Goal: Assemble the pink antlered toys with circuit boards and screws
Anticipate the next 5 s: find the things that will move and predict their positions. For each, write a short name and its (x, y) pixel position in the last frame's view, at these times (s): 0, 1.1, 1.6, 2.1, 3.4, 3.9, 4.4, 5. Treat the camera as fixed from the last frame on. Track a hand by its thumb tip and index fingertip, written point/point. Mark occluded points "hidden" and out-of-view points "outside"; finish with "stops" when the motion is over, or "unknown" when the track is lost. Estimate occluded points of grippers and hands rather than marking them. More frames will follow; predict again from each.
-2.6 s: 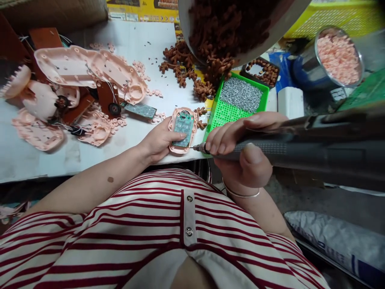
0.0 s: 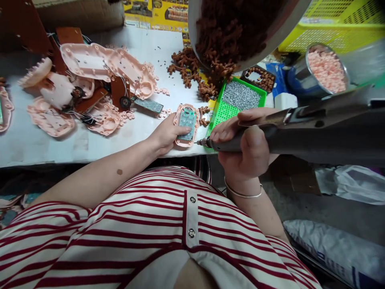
gray electric screwdriver: (298, 133) (294, 129) (310, 107) hidden (290, 126) (315, 161) (316, 135) (317, 102)
pink toy shell with fitted circuit board: (186, 125) (186, 125) (186, 125) (185, 124) (187, 124) (179, 126) (159, 129) (156, 132)
brown antler piece: (205, 116) (205, 116) (205, 116) (205, 116) (205, 116) (205, 116) (205, 116) (192, 115)
left hand: (196, 132)/(195, 121) (197, 131)/(194, 120) (196, 131)/(190, 118) (196, 130)/(192, 118) (196, 131)/(194, 119) (187, 127)/(187, 118) (165, 122)/(166, 119) (163, 124)/(165, 121)
right hand: (240, 133)/(236, 117) (243, 124)/(240, 118) unknown

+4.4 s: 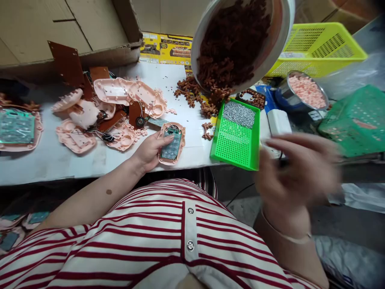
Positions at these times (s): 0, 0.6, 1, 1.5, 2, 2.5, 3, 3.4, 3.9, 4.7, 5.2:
gray electric screwdriver: (306, 146) (301, 122) stops
pink toy shell with fitted circuit board: (171, 144) (169, 146) (169, 148) (170, 151) (170, 155) (173, 158) stops
brown antler piece: (207, 131) (197, 130) (197, 129) (187, 129) (182, 135) (185, 141) stops
left hand: (177, 138)/(176, 134) (175, 139)/(176, 136) (176, 141)/(175, 137) (181, 146)/(181, 141) (181, 149)/(181, 147) (184, 155)/(183, 153) stops

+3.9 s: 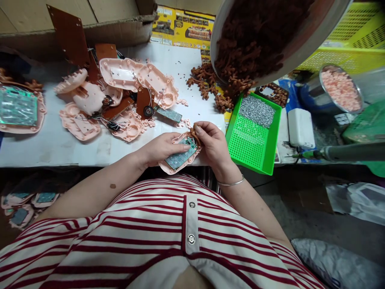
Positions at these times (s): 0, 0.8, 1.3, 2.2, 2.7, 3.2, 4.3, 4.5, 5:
pink toy shell with fitted circuit board: (180, 153) (182, 154) (183, 155) (178, 153) (177, 154) (180, 157) (154, 164) outside outside
brown antler piece: (195, 135) (195, 136) (199, 135) (196, 135) (194, 136) (198, 138) (175, 144) outside outside
left hand: (197, 150)/(192, 148) (196, 153)/(191, 147) (197, 153)/(192, 149) (190, 149)/(189, 148) (190, 150)/(188, 148) (193, 155)/(190, 153) (170, 154)/(170, 143) (41, 103)/(32, 86) (10, 100)/outside
right hand: (195, 128)/(196, 126) (192, 132)/(198, 130) (196, 125)/(196, 128) (197, 137)/(198, 137) (196, 141)/(199, 140) (195, 134)/(193, 133) (206, 136)/(199, 133) (195, 143)/(194, 141) (190, 145)/(190, 144)

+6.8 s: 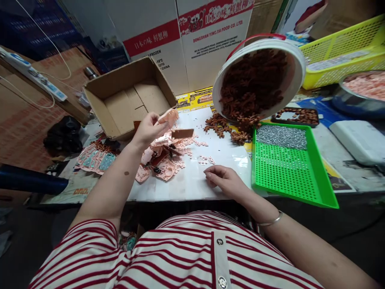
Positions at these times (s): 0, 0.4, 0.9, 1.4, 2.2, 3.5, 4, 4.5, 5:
pink toy shell: (168, 120) (142, 106) (161, 131) (158, 144) (174, 149) (209, 191) (211, 188) (208, 188) (205, 191)
green and brown circuit board with speaker: (183, 133) (166, 124) (192, 142) (202, 160) (197, 189) (225, 211) (230, 205) (232, 210) (227, 225)
left hand: (170, 119)/(157, 119) (140, 103)/(140, 94) (154, 121)/(167, 120) (149, 136)/(165, 127) (165, 139)/(184, 135) (211, 180)/(217, 174) (200, 166)/(220, 165) (191, 174)/(211, 163) (183, 181)/(210, 165)
right hand: (205, 174)/(205, 176) (180, 160)/(179, 154) (173, 172)/(174, 160) (196, 171)/(196, 157) (214, 157)/(193, 173) (214, 175)/(208, 170) (215, 171)/(214, 168) (223, 182)/(220, 176) (218, 180)/(212, 172)

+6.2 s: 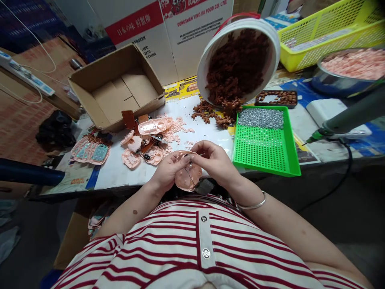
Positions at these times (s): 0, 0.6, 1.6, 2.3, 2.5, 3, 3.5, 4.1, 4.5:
pink toy shell: (188, 172) (171, 163) (186, 176) (185, 175) (185, 177) (186, 178) (185, 176) (189, 177) (189, 178)
green and brown circuit board with speaker: (205, 186) (193, 169) (184, 152) (193, 151) (194, 161) (200, 162) (202, 155) (202, 157) (203, 159)
left hand: (193, 157)/(193, 158) (178, 147)/(178, 149) (200, 163)/(196, 152) (193, 163)/(189, 159) (193, 166)/(192, 162) (193, 169)/(188, 161) (189, 162)/(187, 160) (191, 168)/(188, 159) (191, 167)/(188, 158)
right hand: (187, 155)/(191, 153) (197, 187)/(185, 168) (182, 153)/(181, 153) (197, 153)/(195, 151) (204, 162)/(195, 163) (203, 163)/(202, 163) (206, 157)/(203, 154) (202, 158)/(203, 156) (204, 160)/(203, 158)

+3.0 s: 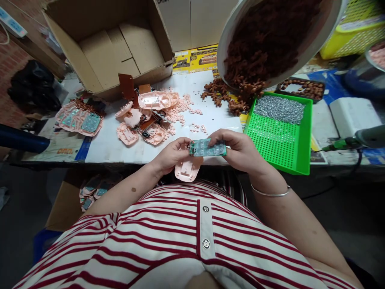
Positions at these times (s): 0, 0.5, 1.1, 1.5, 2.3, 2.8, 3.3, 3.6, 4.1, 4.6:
pink toy shell: (188, 163) (188, 160) (192, 162) (191, 162) (183, 163) (185, 164) (185, 159) (183, 156) (184, 151) (184, 150)
green and brown circuit board with speaker: (208, 148) (210, 140) (210, 142) (210, 144) (208, 150) (204, 147) (194, 151) (189, 155) stops
left hand: (198, 154)/(192, 145) (195, 146)/(191, 144) (195, 153)/(193, 143) (195, 152)/(193, 142) (188, 155)/(191, 144) (190, 155)/(193, 142) (190, 150)/(192, 141) (190, 145)/(191, 139) (189, 142)/(190, 135) (188, 142)/(188, 135)
right hand: (211, 149)/(210, 149) (214, 143)/(212, 140) (210, 144)/(212, 141) (212, 146)/(211, 143) (223, 155)/(208, 151) (214, 151)/(203, 147) (204, 155)/(196, 148) (198, 163)/(188, 156) (199, 160)/(189, 156) (196, 162)/(187, 150)

